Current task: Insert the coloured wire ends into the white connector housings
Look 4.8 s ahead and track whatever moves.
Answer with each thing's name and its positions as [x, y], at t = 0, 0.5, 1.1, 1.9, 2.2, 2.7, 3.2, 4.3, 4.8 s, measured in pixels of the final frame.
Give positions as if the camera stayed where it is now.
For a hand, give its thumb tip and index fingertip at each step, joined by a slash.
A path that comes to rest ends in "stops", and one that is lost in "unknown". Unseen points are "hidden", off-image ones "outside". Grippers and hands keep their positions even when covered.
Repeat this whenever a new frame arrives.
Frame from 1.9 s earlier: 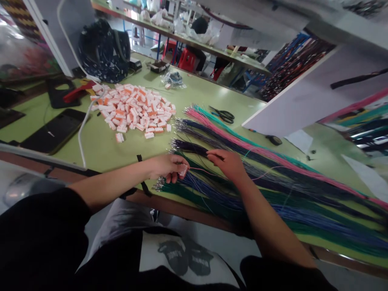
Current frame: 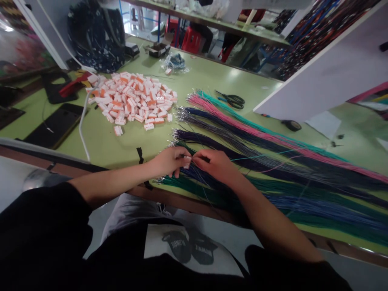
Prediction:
white connector housing with coloured wires: [187, 162] [189, 162] [216, 127] [239, 129] [244, 130] [240, 133] [239, 137] [231, 134] [225, 133]
black tape roll: [292, 125] [292, 125] [292, 125] [292, 125] [292, 125] [292, 125] [293, 125] [271, 118] [242, 159]
left hand: [190, 160]/[190, 163] [191, 160]/[190, 165] [221, 128]/[220, 133] [241, 146]/[243, 149] [237, 143]/[235, 146] [232, 152]/[228, 150] [232, 155]/[229, 155] [230, 153]/[230, 152] [240, 153]/[232, 150]
right hand: [195, 159]/[193, 164] [195, 156]/[195, 162] [220, 155]/[222, 167] [245, 137]/[240, 128] [235, 129]/[233, 128] unknown

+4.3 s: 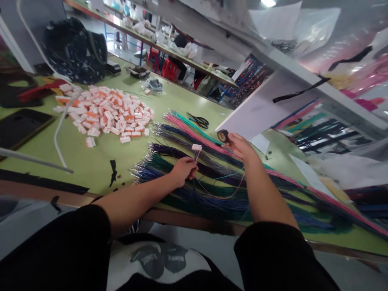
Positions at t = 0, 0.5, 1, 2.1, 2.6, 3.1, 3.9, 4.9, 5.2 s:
white connector housing with coloured wires: [196, 147] [192, 146] [191, 149] [207, 148] [206, 149] [213, 154] [214, 154] [211, 156] [203, 153]
black tape roll: [224, 137] [205, 168] [204, 166] [220, 152] hidden hidden [196, 154] hidden hidden
left hand: [196, 163]/[196, 163] [202, 163]/[197, 161] [201, 168]/[198, 168] [201, 167]/[197, 165] [200, 167]/[196, 165] [205, 168]/[200, 170] [209, 165]/[200, 166] [198, 165]/[205, 166] [201, 163]/[197, 169]
right hand: [224, 133]/[223, 137] [206, 168]/[203, 165] [204, 168]/[200, 163] [209, 149]/[215, 148] [203, 166]/[206, 176] [206, 168]/[206, 178] [201, 167]/[199, 160] [200, 167]/[197, 167] [200, 165]/[201, 172]

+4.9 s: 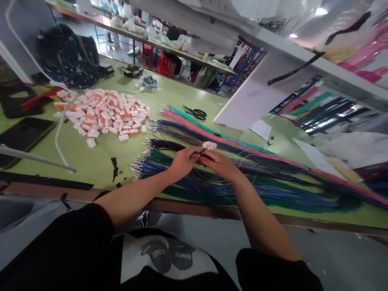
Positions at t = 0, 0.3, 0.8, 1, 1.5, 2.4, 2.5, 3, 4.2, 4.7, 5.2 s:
white connector housing with coloured wires: [209, 145] [202, 144] [186, 138] [200, 143] [257, 142] [203, 131] stops
black tape roll: hidden hidden [192, 163] [211, 140] [249, 143] [226, 133] [225, 132] [218, 129] stops
black scissors: [196, 114] [196, 114] [196, 114] [196, 114] [196, 114] [196, 114] [196, 114] [196, 114] [186, 108] [192, 113] [192, 113]
left hand: [196, 155]/[202, 155] [199, 153]/[195, 159] [189, 148]/[188, 153] [198, 155]/[197, 156] [205, 173]/[203, 162] [195, 171]/[197, 169] [195, 173]/[197, 170] [196, 174]/[198, 170] [197, 175]/[199, 169] [182, 162]/[183, 163] [96, 142]/[101, 134]
right hand: [198, 157]/[195, 157] [199, 155]/[201, 162] [191, 162]/[190, 169] [199, 143]/[201, 136] [248, 139]/[255, 135] [225, 127]/[227, 118] [224, 127]/[226, 119] [197, 124]/[196, 124] [182, 112]/[182, 108] [187, 155]/[185, 155] [167, 183]/[166, 178]

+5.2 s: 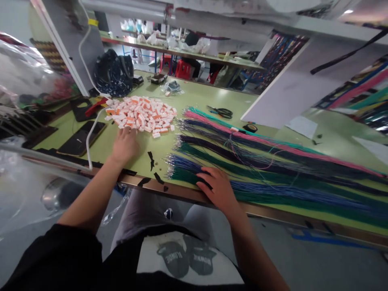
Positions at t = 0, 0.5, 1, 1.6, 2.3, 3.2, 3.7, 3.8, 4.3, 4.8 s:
white and orange connector housing: hidden hidden [166, 163] [172, 168] [173, 166] [175, 168] [178, 173] [178, 173] [179, 178] [179, 175]
thin green wire: hidden hidden [194, 178] [184, 172] [182, 174] [182, 176] [183, 178] [182, 178] hidden hidden
left hand: [137, 140]/[140, 134] [140, 140]/[141, 136] [169, 162]/[169, 156] [178, 166]/[170, 166] [174, 168]/[176, 159] [180, 171]/[179, 163] [183, 177]/[181, 168] [183, 177]/[181, 168] [183, 182]/[182, 176] [183, 177]/[183, 171]
right hand: [199, 179]/[197, 174] [195, 181]/[192, 183] [196, 177]/[194, 180] [188, 174]/[184, 176] [185, 175]/[182, 179] [185, 176]/[184, 180] [183, 179]/[180, 183] [184, 179]/[182, 184] [204, 169]/[203, 171] [213, 166]/[208, 165]

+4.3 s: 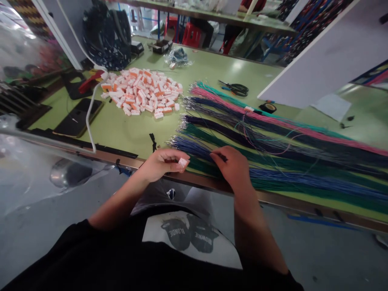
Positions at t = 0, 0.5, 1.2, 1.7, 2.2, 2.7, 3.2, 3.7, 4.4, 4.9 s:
white and orange connector housing: [183, 163] [184, 160] [183, 156] [182, 156] [182, 155] [184, 156] [184, 161] [184, 158] stops
thin dark wire: hidden [218, 148] [194, 159] [194, 161] [193, 161] [188, 162] hidden hidden hidden hidden
thin dark wire: hidden hidden hidden hidden hidden hidden hidden [246, 136] [194, 160] [191, 160]
left hand: [188, 167]/[187, 161] [188, 162]/[188, 156] [187, 157]/[185, 149] [185, 157]/[185, 149] [185, 156]/[186, 149] [189, 158]/[188, 151] [190, 161]/[189, 155] [189, 160]/[188, 153] [187, 159]/[183, 152] [186, 159]/[183, 152]
right hand: [211, 153]/[210, 155] [222, 151]/[217, 150] [197, 159]/[193, 163] [198, 162]/[196, 167] [199, 160]/[196, 169] [193, 161]/[192, 170] [199, 159]/[195, 162] [246, 136]/[246, 136] [199, 159]/[197, 163] [196, 162]/[194, 168]

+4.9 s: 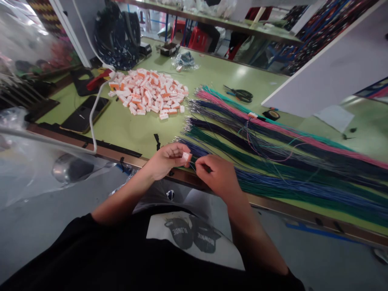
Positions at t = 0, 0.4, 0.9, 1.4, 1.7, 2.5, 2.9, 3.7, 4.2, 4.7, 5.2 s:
thin black wire: hidden hidden hidden hidden [229, 134] [195, 152] [197, 156] [197, 158] [192, 160] [192, 159] hidden
right hand: [199, 165]/[197, 170] [195, 163]/[195, 171] [193, 165]/[191, 172] [226, 136]/[222, 136] [233, 132]/[229, 131] [200, 153]/[193, 152] [202, 156]/[198, 159] [201, 158]/[200, 167] [195, 160]/[193, 167] [193, 161]/[192, 167] [230, 124]/[225, 125]

